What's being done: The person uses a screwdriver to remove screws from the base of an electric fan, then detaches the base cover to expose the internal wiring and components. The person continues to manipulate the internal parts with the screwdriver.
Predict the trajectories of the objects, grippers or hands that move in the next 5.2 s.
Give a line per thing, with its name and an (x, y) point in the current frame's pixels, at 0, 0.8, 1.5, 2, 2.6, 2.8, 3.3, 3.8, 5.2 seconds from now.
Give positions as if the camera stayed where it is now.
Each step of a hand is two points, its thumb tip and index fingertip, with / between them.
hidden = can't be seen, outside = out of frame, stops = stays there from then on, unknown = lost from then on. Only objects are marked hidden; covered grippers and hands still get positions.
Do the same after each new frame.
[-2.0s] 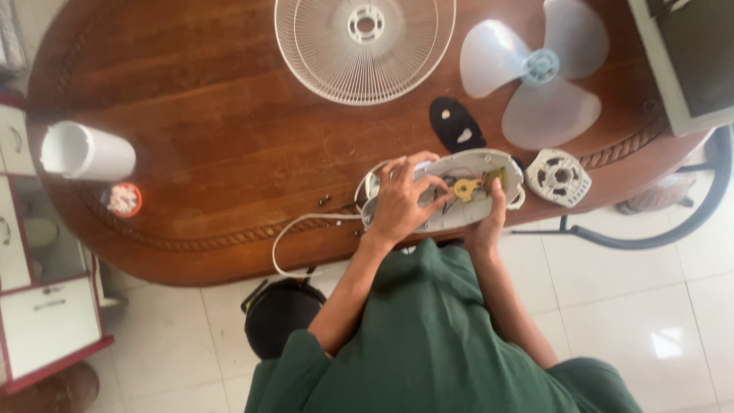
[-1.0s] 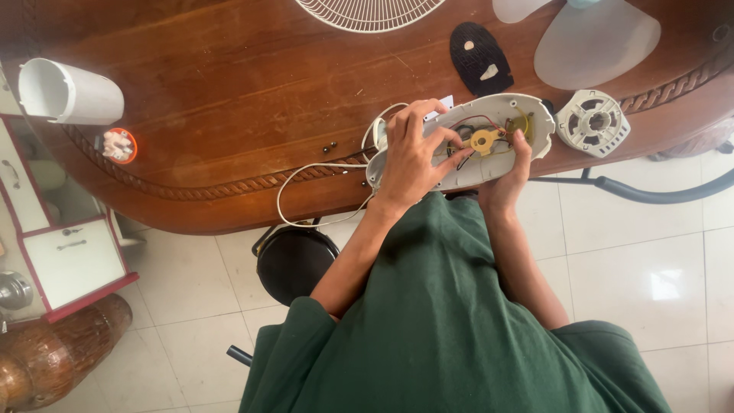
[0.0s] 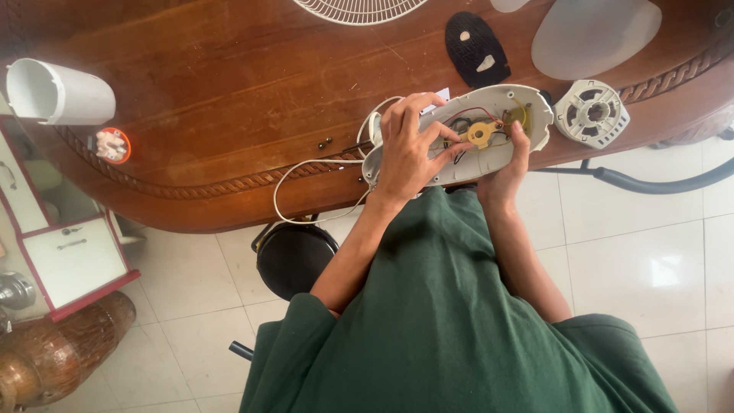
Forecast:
white fan base housing with wiring: (458, 137) (461, 136) (459, 112) (451, 99) (450, 100) (450, 98) (448, 100) (448, 101) (438, 101)
left hand: (469, 149)/(454, 138) (467, 146)/(455, 132) (439, 172)/(427, 167) (433, 193)/(430, 186) (421, 166)/(417, 165) (415, 161)/(409, 159) (414, 159)/(406, 153) (419, 155)/(404, 150) (472, 165)/(459, 140)
right hand: (520, 128)/(501, 114) (526, 125)/(505, 110) (525, 88)/(503, 74) (519, 65)/(491, 55) (515, 63)/(491, 50) (514, 62)/(490, 50) (511, 63)/(486, 52) (512, 62)/(486, 52) (499, 59)/(467, 58)

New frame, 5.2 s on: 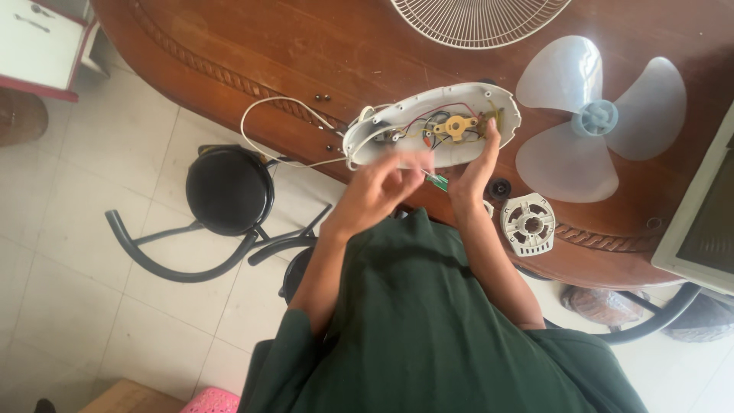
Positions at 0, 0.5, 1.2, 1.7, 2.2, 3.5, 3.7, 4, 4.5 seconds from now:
white fan base housing with wiring: (432, 126) (433, 127) (433, 130) (432, 129) (433, 133) (427, 152) (422, 156) (421, 151) (425, 159)
green-handled screwdriver: (434, 179) (434, 179) (434, 179) (434, 179) (436, 185) (463, 219) (492, 222) (521, 251) (547, 288)
left hand: (422, 176)/(426, 150) (457, 128)/(459, 97) (461, 145)/(458, 112) (459, 147)/(449, 120) (459, 151)/(446, 125) (457, 178)/(444, 150) (452, 182)/(441, 154) (453, 176)/(451, 150) (457, 194)/(450, 160)
right hand: (495, 125)/(474, 112) (492, 129)/(476, 118) (502, 157)/(479, 132) (452, 172)/(457, 160) (430, 198)/(443, 178) (449, 212)/(471, 203) (479, 225)/(501, 217) (533, 278)/(569, 278) (559, 355)/(590, 349)

